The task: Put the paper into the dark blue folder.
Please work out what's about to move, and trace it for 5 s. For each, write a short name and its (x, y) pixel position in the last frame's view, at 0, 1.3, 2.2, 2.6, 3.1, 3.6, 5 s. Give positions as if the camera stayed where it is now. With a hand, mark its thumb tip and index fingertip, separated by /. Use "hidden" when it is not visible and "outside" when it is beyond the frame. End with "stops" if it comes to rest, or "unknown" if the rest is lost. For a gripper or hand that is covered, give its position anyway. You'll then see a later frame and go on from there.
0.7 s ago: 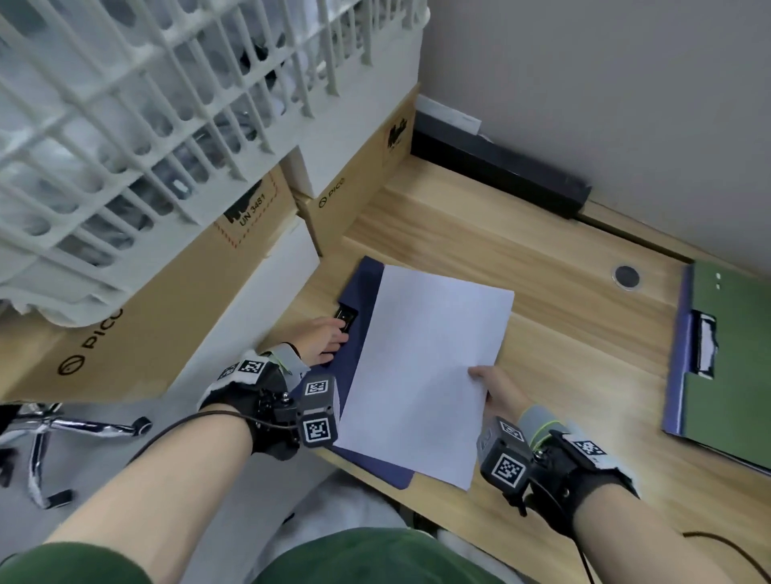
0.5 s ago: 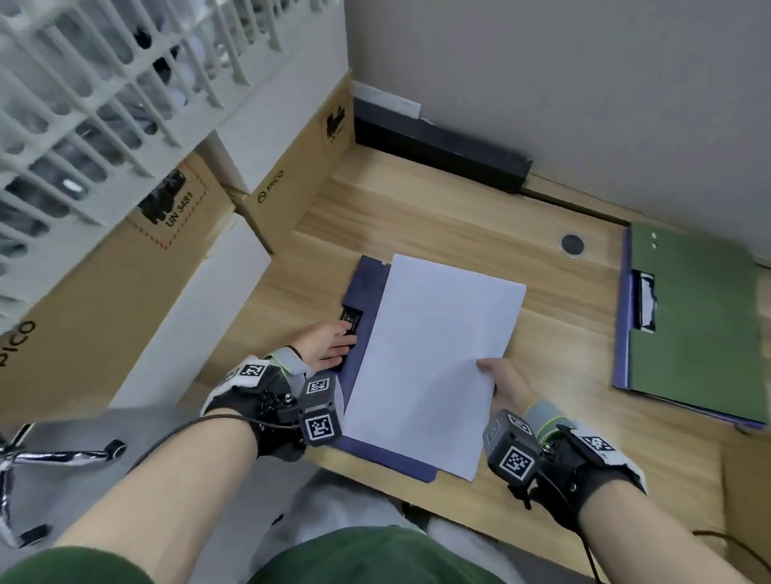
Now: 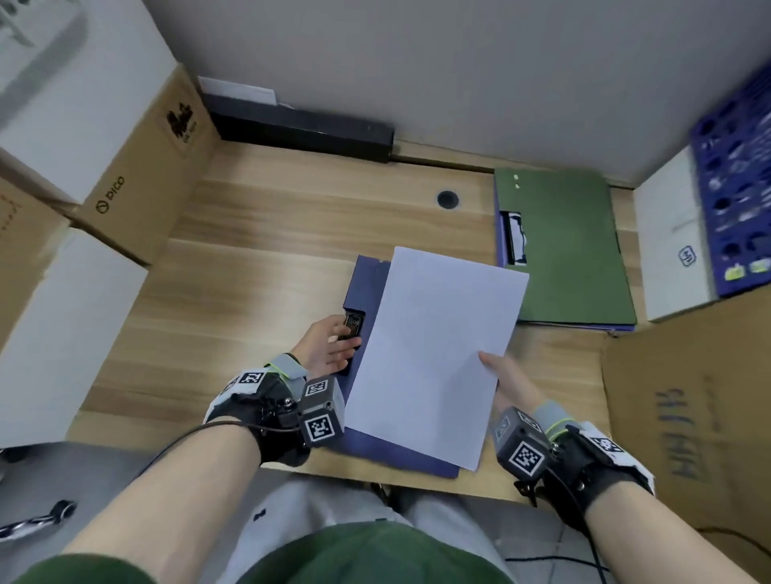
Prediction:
white sheet of paper: (436, 354) (193, 382) (389, 373) (415, 354) (426, 335) (427, 355) (417, 322)
dark blue folder: (364, 315) (345, 326) (299, 300) (329, 312) (341, 311) (343, 322) (339, 323)
left hand: (348, 319)/(350, 334) (138, 385)/(141, 366) (308, 331)/(318, 331) (323, 312)/(322, 313) (331, 297)/(319, 283) (365, 327)/(342, 313) (356, 320)/(348, 315)
right hand: (476, 356)/(467, 357) (272, 346)/(274, 335) (448, 375)/(454, 374) (460, 352)/(457, 356) (468, 333)/(461, 336) (467, 351)/(458, 349) (458, 322)/(451, 318)

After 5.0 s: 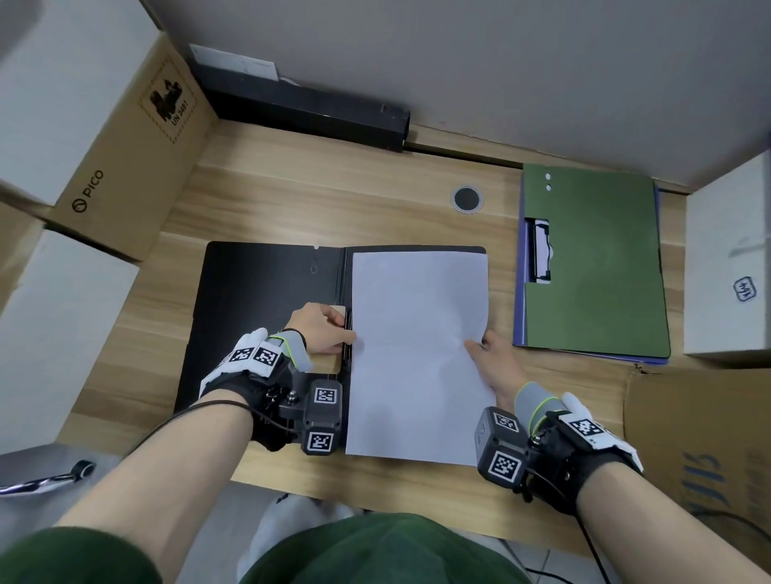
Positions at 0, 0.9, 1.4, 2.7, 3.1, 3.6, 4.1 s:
white sheet of paper: (417, 352) (411, 344) (410, 354) (351, 379) (351, 379) hidden hidden
dark blue folder: (335, 337) (333, 340) (336, 341) (280, 323) (371, 338) (387, 349) (377, 328)
left hand: (353, 337)/(346, 329) (355, 334)/(347, 328) (349, 335)/(341, 329) (179, 334)/(194, 302) (325, 352)/(345, 335) (291, 364)/(297, 353) (291, 355)/(304, 341)
right hand: (465, 344)/(457, 341) (462, 333)/(449, 330) (476, 339)/(471, 337) (277, 363)/(276, 366) (383, 355)/(351, 360) (441, 441)/(433, 434) (412, 409)/(416, 399)

